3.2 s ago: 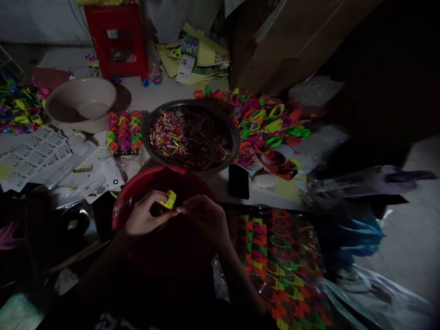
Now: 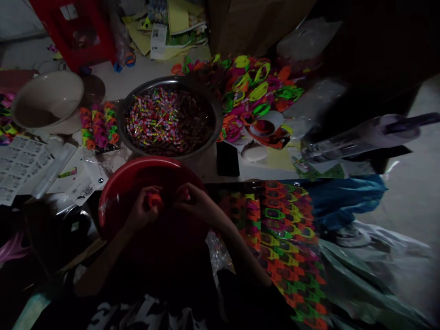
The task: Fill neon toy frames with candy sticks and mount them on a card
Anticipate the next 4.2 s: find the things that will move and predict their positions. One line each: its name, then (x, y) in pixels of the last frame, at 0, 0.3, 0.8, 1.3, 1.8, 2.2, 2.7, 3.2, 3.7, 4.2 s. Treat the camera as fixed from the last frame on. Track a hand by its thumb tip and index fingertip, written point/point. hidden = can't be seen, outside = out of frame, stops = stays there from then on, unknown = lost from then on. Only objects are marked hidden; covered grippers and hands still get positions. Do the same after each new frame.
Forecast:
orange plastic toy frame: (154, 201) (143, 205) (141, 214) (138, 214) (138, 214) (138, 218) (159, 219) hidden hidden hidden
pink plastic toy frame: hidden (146, 196) (148, 203) (142, 201) (140, 199) (136, 210) (126, 200) (120, 189) (129, 197) (134, 199)
handful of candy sticks: (184, 195) (166, 209) (165, 214) (162, 203) (158, 206) (152, 212) (152, 207) (153, 202) (153, 197) (149, 201)
left hand: (158, 204)/(157, 193) (141, 206)/(141, 194) (152, 217)/(149, 209) (150, 213)/(146, 208) (142, 211)/(145, 208) (138, 212)/(146, 203) (140, 214)/(133, 202) (112, 184)/(123, 176) (134, 201)/(132, 192) (141, 210)/(132, 199)
right hand: (174, 203)/(178, 196) (151, 217)/(152, 209) (153, 220)/(153, 219) (155, 213)/(155, 205) (155, 213)/(152, 207) (156, 218)/(150, 221) (178, 195)/(178, 192) (194, 172)/(191, 167) (147, 201)/(148, 197) (150, 205)/(140, 203)

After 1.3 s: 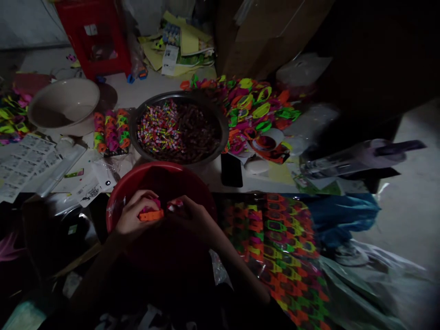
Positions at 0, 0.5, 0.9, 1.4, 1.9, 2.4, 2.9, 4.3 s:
orange plastic toy frame: (151, 215) (151, 215) (152, 219) (172, 221) hidden hidden hidden hidden
pink plastic toy frame: (155, 203) (153, 200) (150, 211) (138, 201) (135, 189) (146, 197) (150, 199) (152, 214)
handful of candy sticks: (175, 205) (172, 208) (166, 214) (167, 209) (168, 203) (169, 198) (166, 202) hidden
left hand: (163, 215)/(159, 210) (154, 213)/(158, 210) (153, 213)/(160, 204) (152, 215)/(145, 203) (129, 184)/(137, 177) (150, 201)/(149, 193) (156, 211)/(150, 199) (154, 219)/(154, 216)
right hand: (168, 215)/(168, 207) (169, 214)/(165, 209) (171, 219)/(163, 222) (191, 199)/(190, 196) (207, 177)/(203, 173) (163, 202)/(163, 198) (167, 206)/(157, 203) (187, 199)/(181, 191)

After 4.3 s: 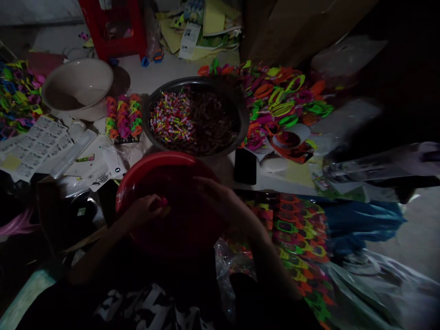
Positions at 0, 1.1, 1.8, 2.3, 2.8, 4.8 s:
pink plastic toy frame: (160, 203) (161, 197) (163, 193) (187, 198) hidden hidden
left hand: (162, 208)/(162, 205) (166, 201)/(165, 195) (166, 197)/(164, 194) (174, 204)/(175, 183) (178, 210)/(178, 199) unknown
right hand: (199, 191)/(193, 182) (174, 203)/(171, 198) (174, 206)/(165, 198) (203, 194)/(198, 197) (226, 131)/(224, 133) (171, 124)/(171, 117)

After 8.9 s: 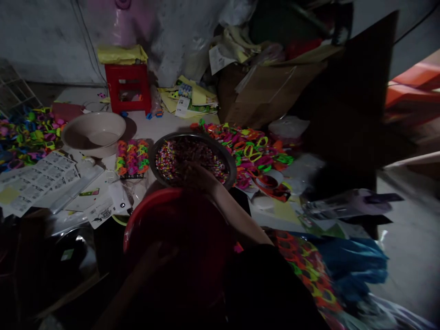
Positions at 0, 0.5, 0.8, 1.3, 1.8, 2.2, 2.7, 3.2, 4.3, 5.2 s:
pink plastic toy frame: hidden hidden hidden (181, 227) (177, 225) (177, 226) (176, 235) (173, 240) hidden hidden
handful of candy sticks: hidden (194, 191) (198, 205) (199, 215) (197, 222) (195, 221) (200, 233) (198, 232) (298, 193) (203, 236)
left hand: (172, 254)/(168, 248) (190, 221)/(189, 217) (195, 223)/(195, 220) (196, 232)/(189, 223) (177, 224)/(179, 217) (174, 224)/(179, 220) (181, 229)/(180, 230) (178, 222)/(178, 234) (180, 246)/(178, 244) (190, 235)/(182, 231)

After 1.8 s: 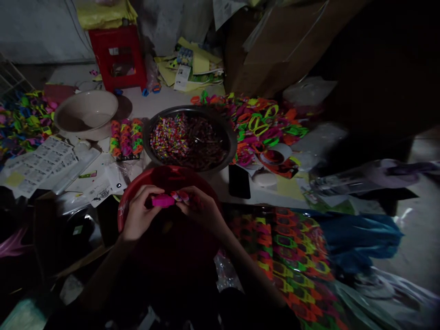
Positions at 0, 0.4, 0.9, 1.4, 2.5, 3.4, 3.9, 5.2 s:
pink plastic toy frame: (162, 201) (162, 202) (160, 210) (158, 215) hidden hidden hidden hidden
yellow plastic toy frame: hidden hidden hidden hidden hidden (163, 209) (170, 203) (197, 244)
handful of candy sticks: (181, 197) (179, 197) (181, 207) (180, 206) (293, 164) (186, 210) (185, 208) (174, 222)
left hand: (162, 200)/(164, 194) (159, 201)/(165, 197) (164, 205)/(165, 206) (163, 198)/(164, 210) (173, 221)/(171, 220) (174, 210)/(167, 207) (171, 209)/(172, 204) (189, 235)/(187, 232)
right hand: (177, 205)/(177, 195) (174, 204)/(174, 195) (183, 211)/(175, 205) (177, 214)/(173, 208) (277, 159)/(282, 158) (190, 214)/(184, 207) (185, 212)/(182, 205) (188, 219)/(174, 207)

